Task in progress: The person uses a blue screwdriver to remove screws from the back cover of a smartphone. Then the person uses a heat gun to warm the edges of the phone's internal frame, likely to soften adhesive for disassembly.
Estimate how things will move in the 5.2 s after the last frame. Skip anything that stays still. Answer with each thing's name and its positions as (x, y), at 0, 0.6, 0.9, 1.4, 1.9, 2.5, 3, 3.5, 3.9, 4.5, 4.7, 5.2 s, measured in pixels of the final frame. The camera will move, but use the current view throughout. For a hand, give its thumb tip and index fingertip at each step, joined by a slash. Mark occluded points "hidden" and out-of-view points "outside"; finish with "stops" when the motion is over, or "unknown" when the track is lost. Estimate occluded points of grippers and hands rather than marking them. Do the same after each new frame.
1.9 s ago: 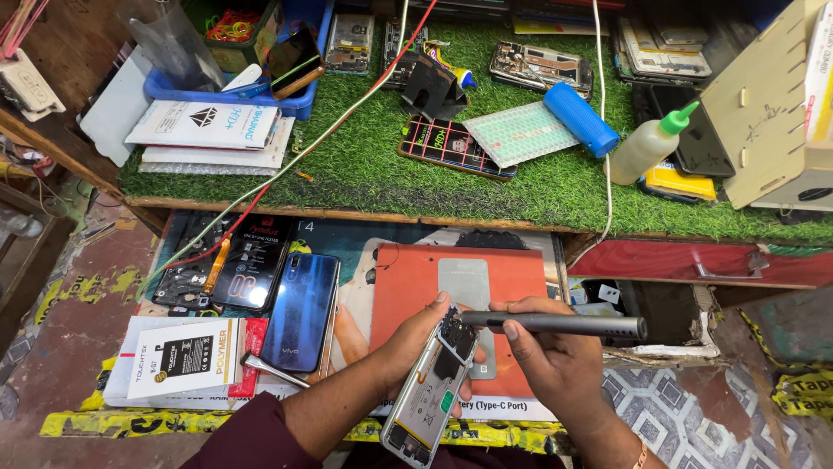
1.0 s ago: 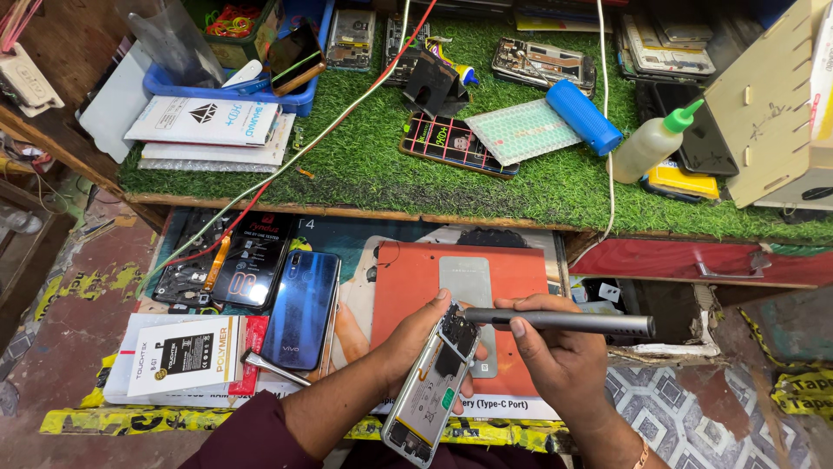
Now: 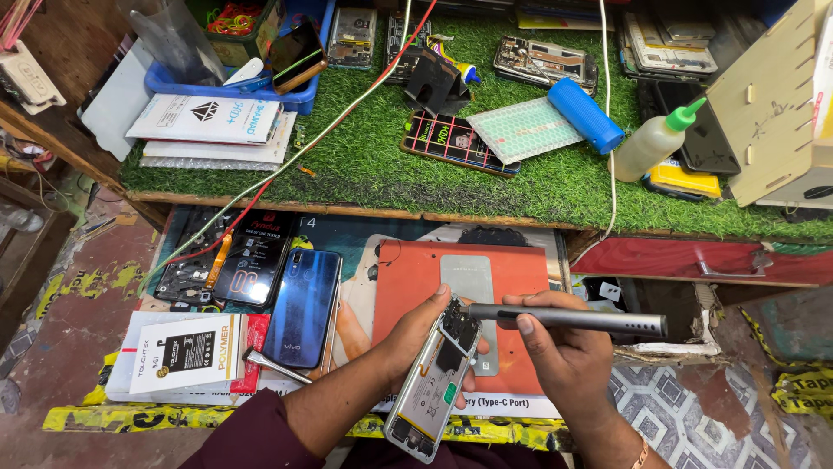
opened smartphone with exposed battery: (433, 382) (434, 380) (433, 380) (433, 379) (433, 379) (431, 379) (428, 371) (426, 370) stops
gray pen-style electric screwdriver: (565, 319) (553, 326) (547, 329) (548, 330) (552, 329) (553, 330) (556, 327) (553, 327) (544, 336) (548, 336) stops
left hand: (440, 285)/(482, 316) (440, 285)/(484, 317) (440, 285)/(481, 317) (440, 285)/(483, 318) (440, 284)/(480, 317) (439, 284)/(481, 316) (432, 278)/(477, 305) (429, 274)/(475, 302) stops
right hand: (524, 322)/(529, 301) (515, 331)/(518, 311) (508, 334)/(510, 314) (511, 336)/(512, 315) (514, 335)/(516, 314) (513, 333)/(516, 315) (521, 333)/(524, 313) (514, 332)/(516, 315) (500, 341)/(499, 323) (506, 338)/(505, 323) (508, 338)/(508, 321) (512, 338)/(512, 321)

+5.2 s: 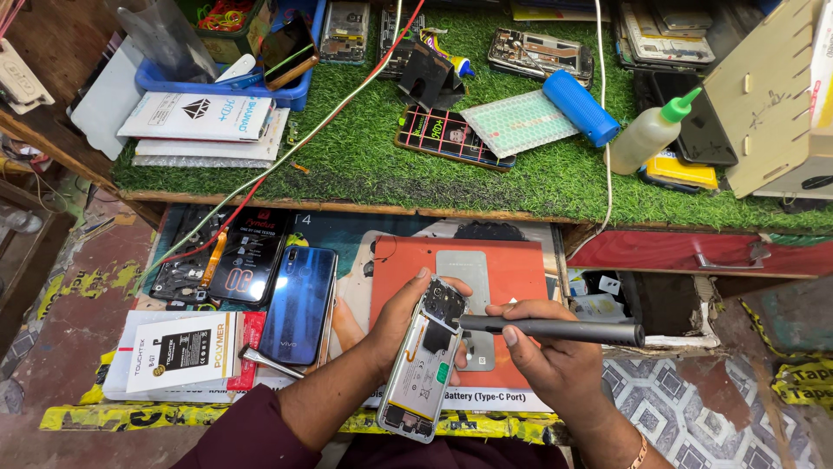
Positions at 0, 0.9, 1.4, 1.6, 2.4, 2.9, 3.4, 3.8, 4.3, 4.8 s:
gray pen-style electric screwdriver: (549, 330) (550, 331) (559, 313) (559, 313) (551, 323) (557, 320) (557, 318) (557, 316) stops
left hand: (425, 268)/(468, 294) (422, 269)/(467, 293) (416, 265)/(462, 285) (415, 265)/(462, 284) (409, 263)/(459, 280) (409, 262)/(463, 277) (409, 261)/(464, 277) (412, 260)/(465, 277) (414, 260)/(466, 277) (423, 266)/(474, 284)
right hand: (509, 333)/(509, 316) (510, 334)/(511, 315) (522, 317)/(524, 303) (521, 318)/(523, 305) (512, 328)/(513, 312) (518, 322)/(519, 307) (518, 321)/(520, 306) (518, 318)/(520, 305) (520, 317)/(523, 303) (519, 312)/(521, 295)

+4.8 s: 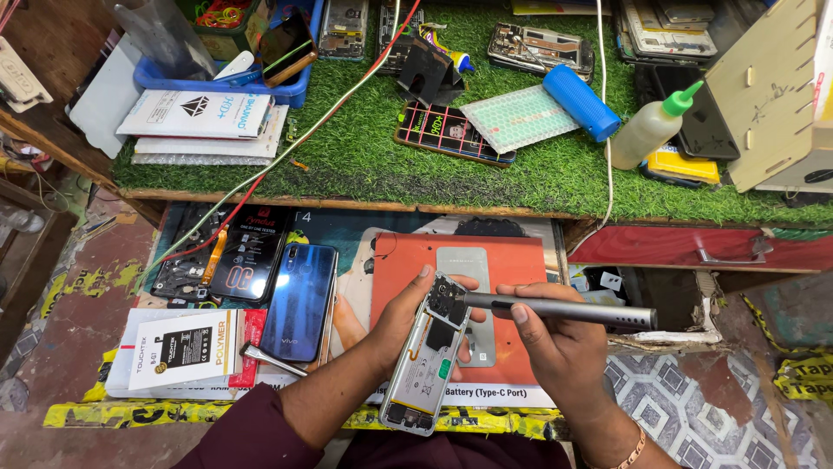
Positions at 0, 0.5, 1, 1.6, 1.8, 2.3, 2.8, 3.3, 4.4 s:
gray pen-style electric screwdriver: (557, 309) (556, 317) (549, 321) (554, 315) (556, 315) (556, 313) (559, 312) (569, 310) (508, 274)
right hand: (520, 311)/(522, 295) (517, 318)/(521, 300) (509, 323)/(510, 304) (514, 317)/(515, 300) (515, 316)/(517, 300) (518, 314)/(520, 297) (521, 312)/(524, 295) (534, 308)/(533, 294) (500, 300)/(493, 288)

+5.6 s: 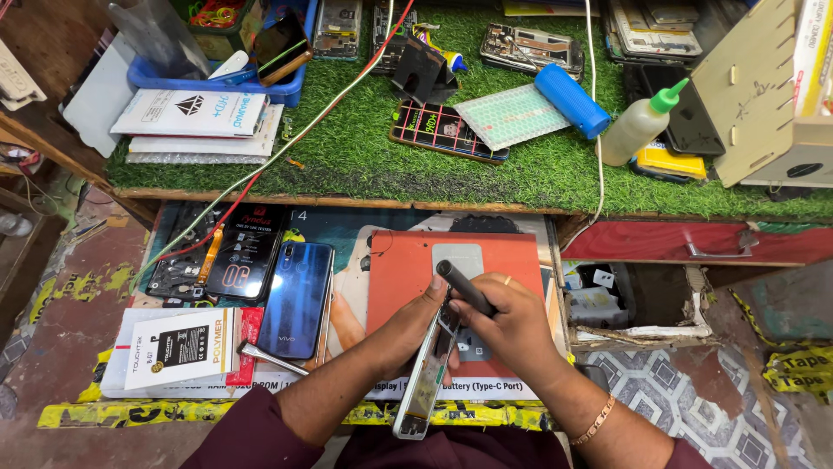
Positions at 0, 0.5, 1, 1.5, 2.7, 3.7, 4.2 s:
left hand: (435, 275)/(465, 321) (437, 273)/(473, 317) (450, 301)/(474, 313) (439, 281)/(469, 300) (425, 262)/(464, 300) (426, 264)/(464, 279) (438, 271)/(470, 293)
right hand: (455, 307)/(460, 297) (458, 310)/(462, 296) (463, 312)/(470, 305) (456, 316)/(459, 301) (467, 308)/(463, 299) (456, 318)/(459, 310) (462, 326)/(461, 317)

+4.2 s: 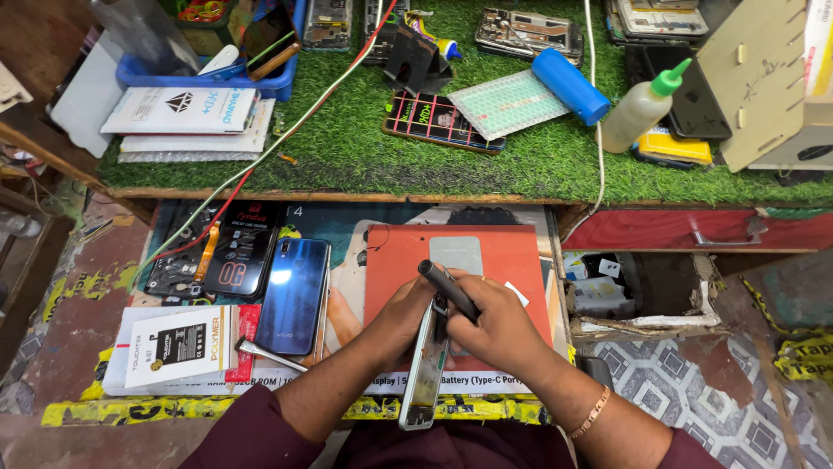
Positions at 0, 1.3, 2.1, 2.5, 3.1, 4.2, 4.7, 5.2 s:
opened smartphone with exposed battery: (426, 357) (424, 350) (424, 351) (422, 352) (421, 351) (396, 313) (392, 310) (390, 306)
gray pen-style electric screwdriver: (450, 290) (448, 292) (465, 269) (462, 269) (465, 269) (481, 356) (471, 362) (479, 319)
left hand: (433, 265)/(467, 286) (414, 261)/(463, 269) (427, 266)/(465, 290) (427, 268)/(463, 308) (426, 265)/(462, 293) (372, 232)/(421, 236) (367, 232)/(422, 240) (360, 229)/(417, 233)
right hand: (459, 319)/(458, 311) (457, 318)/(463, 306) (463, 297)/(462, 282) (466, 297)/(470, 291) (461, 296)/(458, 278) (487, 366)/(482, 358) (490, 366)/(482, 351) (484, 335)/(477, 316)

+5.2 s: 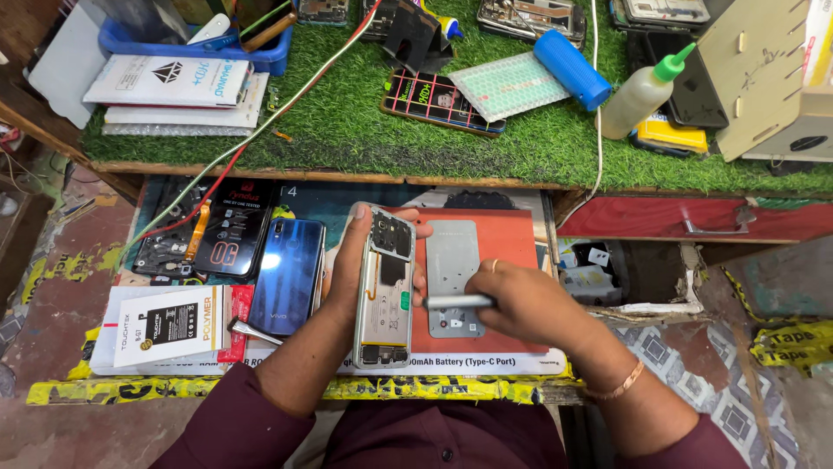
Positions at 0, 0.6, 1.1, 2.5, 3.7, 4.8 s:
opened smartphone with exposed battery: (385, 287) (384, 286) (373, 281) (370, 278) (409, 311) (403, 329)
gray pen-style electric screwdriver: (474, 301) (472, 333) (463, 290) (482, 271) (501, 264) (567, 263)
left hand: (356, 208)/(413, 214) (354, 206)/(411, 214) (331, 200)/(393, 201) (320, 199)/(386, 197) (408, 223)/(477, 247) (409, 234)/(461, 260)
right hand: (479, 317)/(473, 298) (486, 345)/(479, 326) (467, 303)/(457, 287) (484, 286)/(480, 269) (469, 259)/(455, 261) (515, 275)/(530, 253)

